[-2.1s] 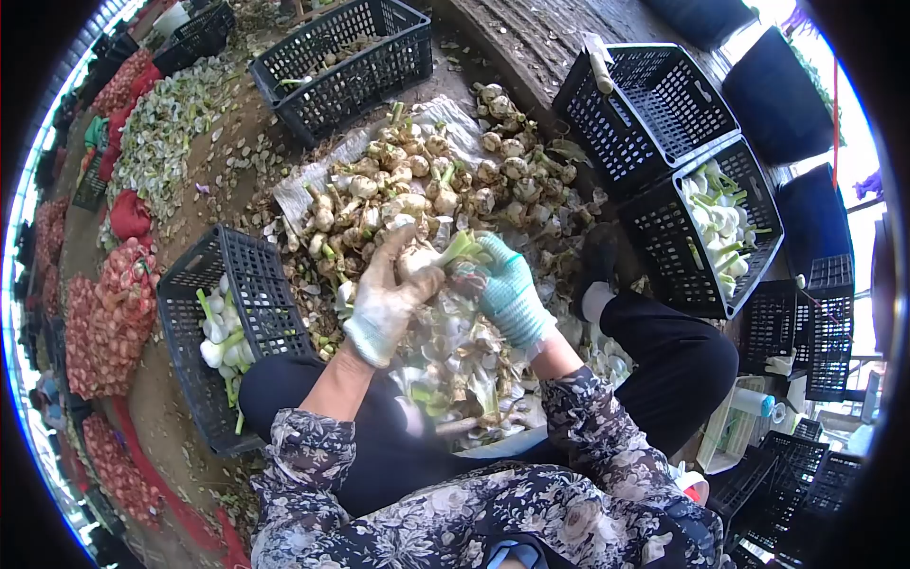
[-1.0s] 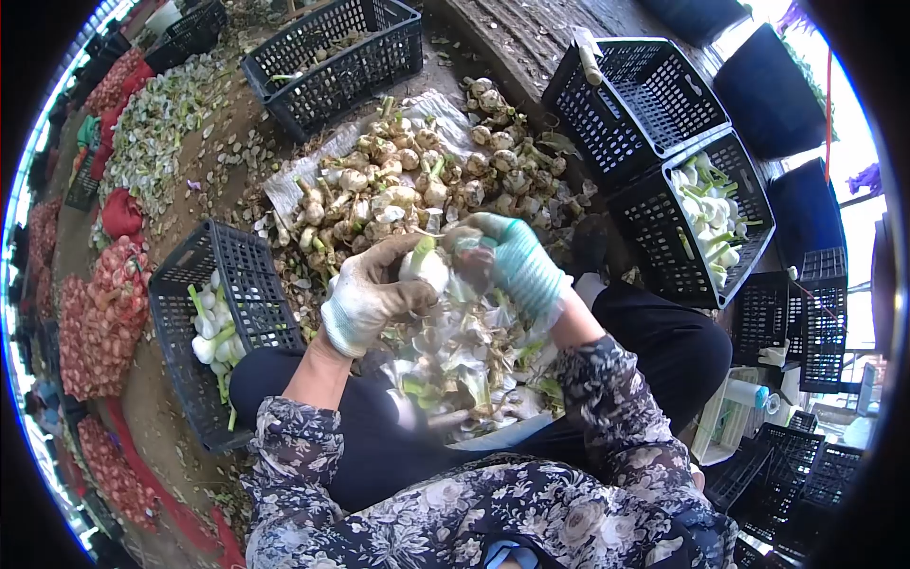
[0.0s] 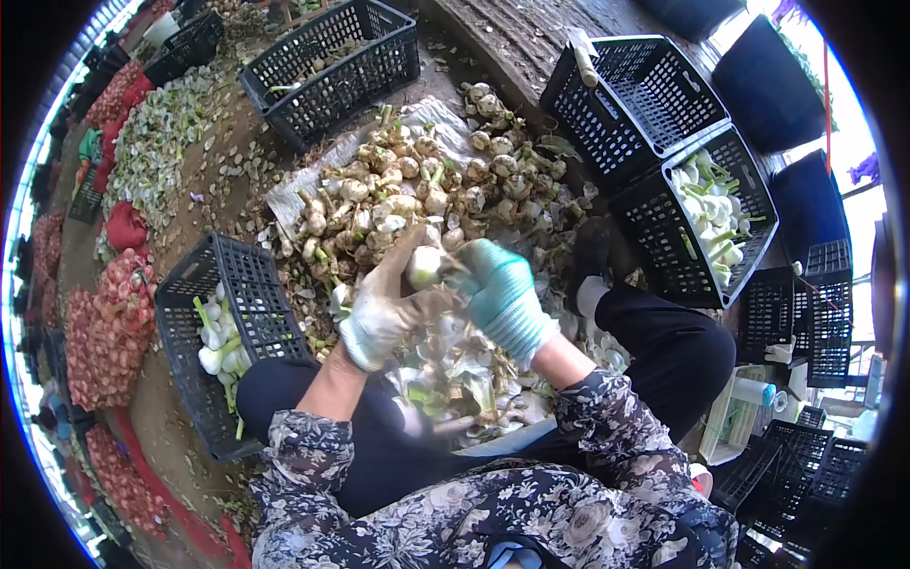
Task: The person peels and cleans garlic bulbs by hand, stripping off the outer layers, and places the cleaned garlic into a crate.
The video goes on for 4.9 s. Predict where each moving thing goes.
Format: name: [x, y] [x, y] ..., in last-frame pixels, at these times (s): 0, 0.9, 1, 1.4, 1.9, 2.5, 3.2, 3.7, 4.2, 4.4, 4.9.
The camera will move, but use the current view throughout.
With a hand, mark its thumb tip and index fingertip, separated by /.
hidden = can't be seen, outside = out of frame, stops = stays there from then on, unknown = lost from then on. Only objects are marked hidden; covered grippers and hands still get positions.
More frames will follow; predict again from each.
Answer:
garlic bulb with green stem: [424, 266] [385, 284] [384, 286] [387, 288] [391, 295] [355, 286] [595, 196] hidden hidden hidden hidden
garlic bulb with green stem: hidden hidden hidden hidden hidden hidden hidden hidden [454, 252] [446, 260] [426, 257]
left hand: [433, 281]/[425, 237] [370, 255]/[394, 202] [373, 257]/[394, 209] [364, 239]/[388, 224] [368, 240]/[396, 224] [335, 249]/[363, 200] [392, 235]/[409, 224] [421, 252]/[427, 245] [413, 244]/[438, 241] [426, 256]/[437, 244] [403, 260]/[419, 244]
right hand: [451, 282]/[461, 267] [441, 282]/[444, 238] [454, 265]/[451, 238] [436, 256]/[429, 256] [417, 275]/[413, 269] [440, 357]/[432, 341] [606, 193]/[597, 182] [550, 243]/[560, 232] [476, 211]/[472, 198] [456, 247]/[443, 215] [456, 235]/[447, 228]

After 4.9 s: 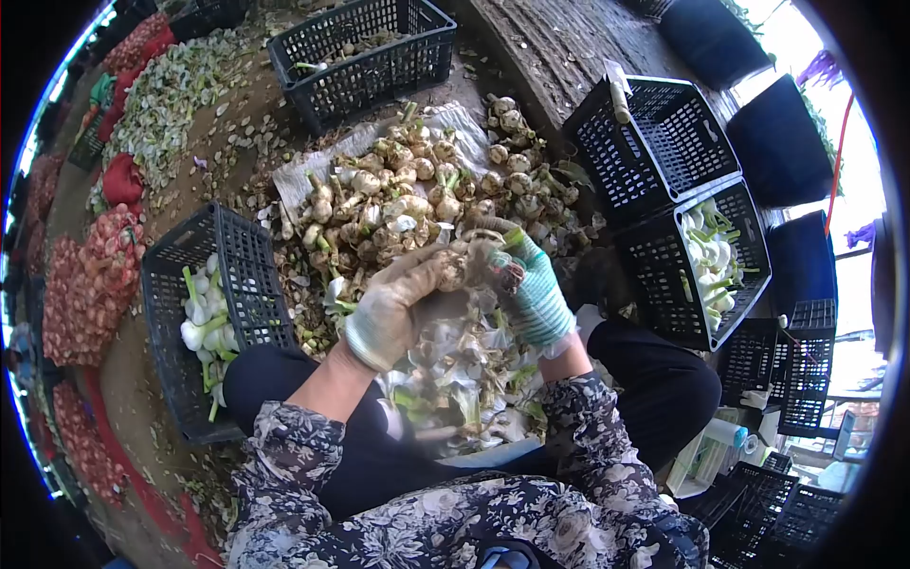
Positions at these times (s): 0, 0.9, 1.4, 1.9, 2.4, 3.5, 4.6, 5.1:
garlic bulb with green stem: [454, 267] [452, 268] [453, 278] [471, 269] [457, 278] [433, 290] [440, 324] [425, 416]
left hand: [432, 267]/[447, 253] [452, 277]/[453, 252] [455, 283]/[461, 255] [459, 286]/[463, 254] [450, 299]/[461, 251] [423, 276]/[436, 255] [416, 370]/[436, 282] [439, 437]/[423, 378]
right hand: [488, 251]/[478, 241] [474, 279]/[477, 262] [478, 286]/[488, 270] [519, 264]/[506, 257] [496, 310]/[484, 287] [466, 296]/[469, 280] [473, 348]/[472, 323] [447, 419]/[433, 395]

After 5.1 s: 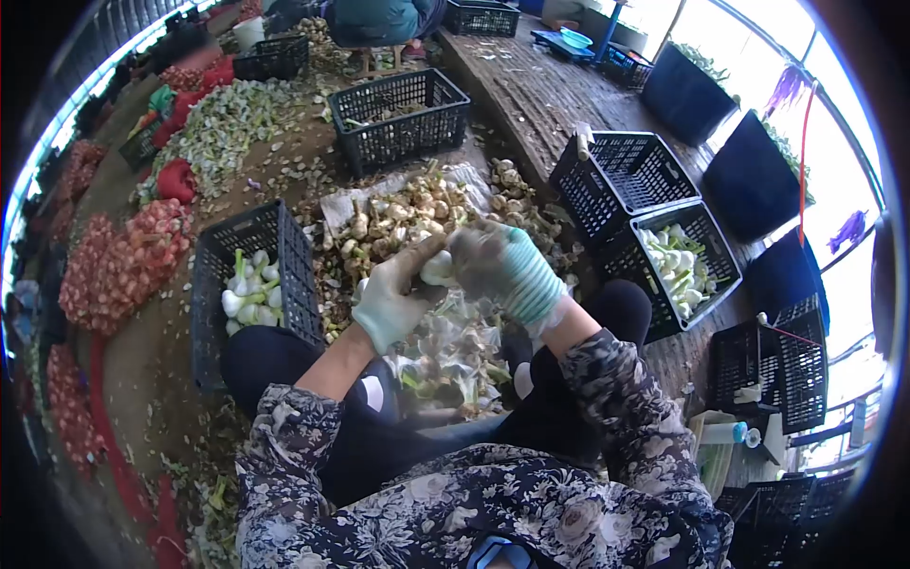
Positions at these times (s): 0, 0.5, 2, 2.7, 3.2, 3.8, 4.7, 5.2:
garlic bulb with green stem: [439, 266] [554, 163] hidden hidden hidden hidden hidden hidden
left hand: [447, 290]/[441, 239] [560, 171]/[551, 148] [494, 248]/[486, 237] [513, 250]/[499, 239] [500, 246]/[496, 248] [506, 249]/[504, 248] [493, 260]/[487, 245] [499, 263]/[491, 255]
right hand: [453, 260]/[446, 249] [550, 201]/[543, 178] [505, 243]/[502, 245] [514, 240]/[511, 241] [514, 250]/[514, 249] [518, 259]/[515, 255] [497, 251]/[496, 248] [505, 258]/[503, 258]

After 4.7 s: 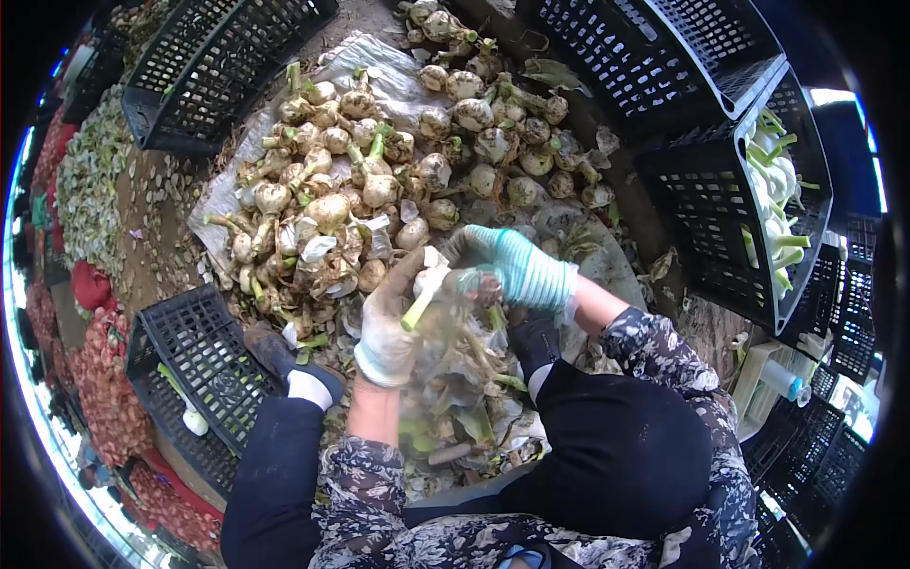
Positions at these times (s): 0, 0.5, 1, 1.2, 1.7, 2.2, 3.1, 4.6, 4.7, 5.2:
garlic bulb with green stem: [432, 280] [454, 295] [451, 289] [459, 299] [421, 290] [427, 292] [432, 294] [434, 294] [433, 297] [645, 212]
left hand: [447, 304]/[426, 251] [462, 306]/[443, 260] [465, 304]/[441, 256] [470, 311]/[446, 257] [381, 270]/[411, 241] [403, 279]/[411, 236] [411, 279]/[426, 260] [407, 292]/[418, 261] [404, 290]/[415, 239] [420, 273]/[440, 231]
right hand: [451, 274]/[449, 249] [474, 272]/[468, 262] [476, 287]/[477, 276] [480, 283]/[486, 271] [507, 242]/[498, 226] [443, 272]/[443, 260] [471, 274]/[475, 265] [466, 295]/[469, 281] [490, 268]/[489, 253] [644, 233]/[613, 186]

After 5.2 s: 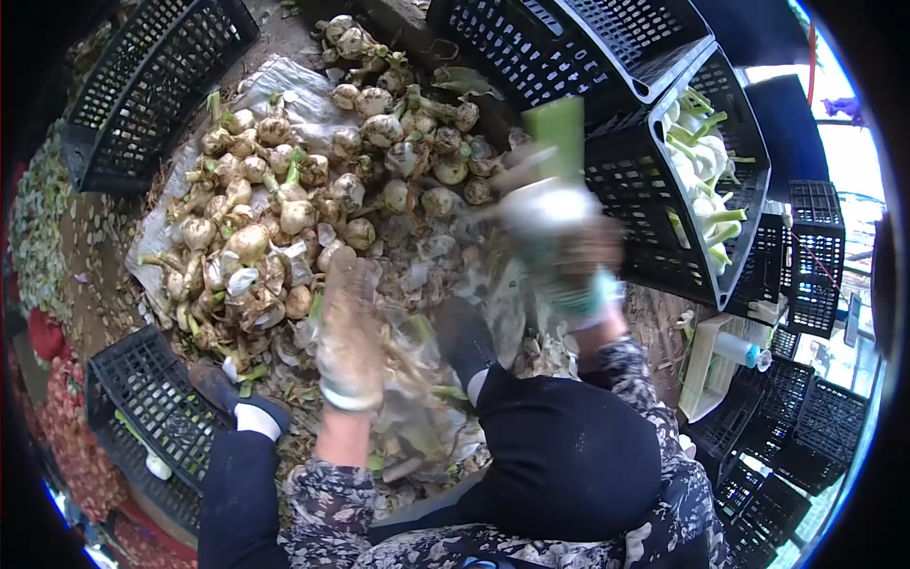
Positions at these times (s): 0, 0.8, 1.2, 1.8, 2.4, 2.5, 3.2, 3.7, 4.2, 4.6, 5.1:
garlic bulb with green stem: hidden hidden [392, 291] [366, 298] [362, 296] [366, 295] [372, 303] [374, 322] [360, 306] [354, 301] [345, 320]
left hand: [327, 298]/[346, 254] [375, 306]/[388, 287] [363, 290]/[395, 271] [387, 316]/[346, 280] [354, 302]/[351, 271] [363, 301]/[352, 271] [378, 328]/[363, 273] [388, 352]/[371, 285] [376, 326]/[348, 274] [349, 306]/[336, 264] [338, 304]/[322, 277]
right hand: [547, 231]/[513, 188] [503, 223]/[520, 199] [405, 295]/[408, 249] [388, 283]/[388, 262] [394, 291]/[382, 268] [396, 289]/[384, 268] [413, 305]/[403, 298] [454, 274]/[435, 267] [387, 310]/[383, 284] [385, 297]/[381, 288] [379, 317]/[373, 292]

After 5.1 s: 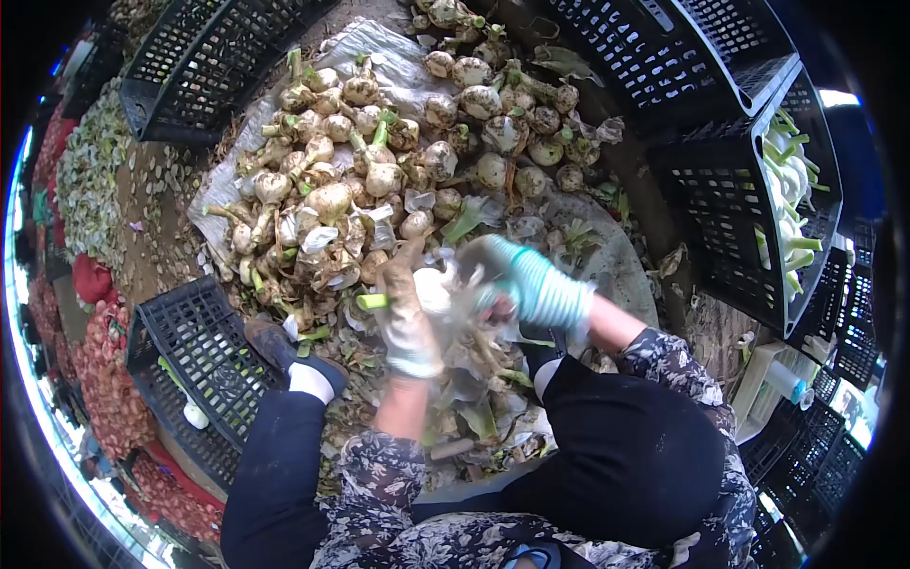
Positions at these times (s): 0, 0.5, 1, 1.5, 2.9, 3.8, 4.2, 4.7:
garlic bulb with green stem: [431, 292] [401, 306] [430, 301] [440, 295] [436, 297] [437, 292] [443, 292] [444, 303]
left hand: [431, 275]/[414, 245] [380, 271]/[402, 238] [397, 259]/[423, 243] [406, 261]/[404, 248] [400, 269]/[406, 245] [404, 269]/[405, 248] [408, 267]/[410, 248] [397, 258]/[419, 240]
right hand: [471, 294]/[466, 267] [500, 275]/[485, 230] [493, 250]/[482, 233] [460, 273]/[460, 257] [469, 281]/[461, 267] [476, 282]/[468, 275] [470, 282]/[474, 274] [472, 279]/[462, 268]

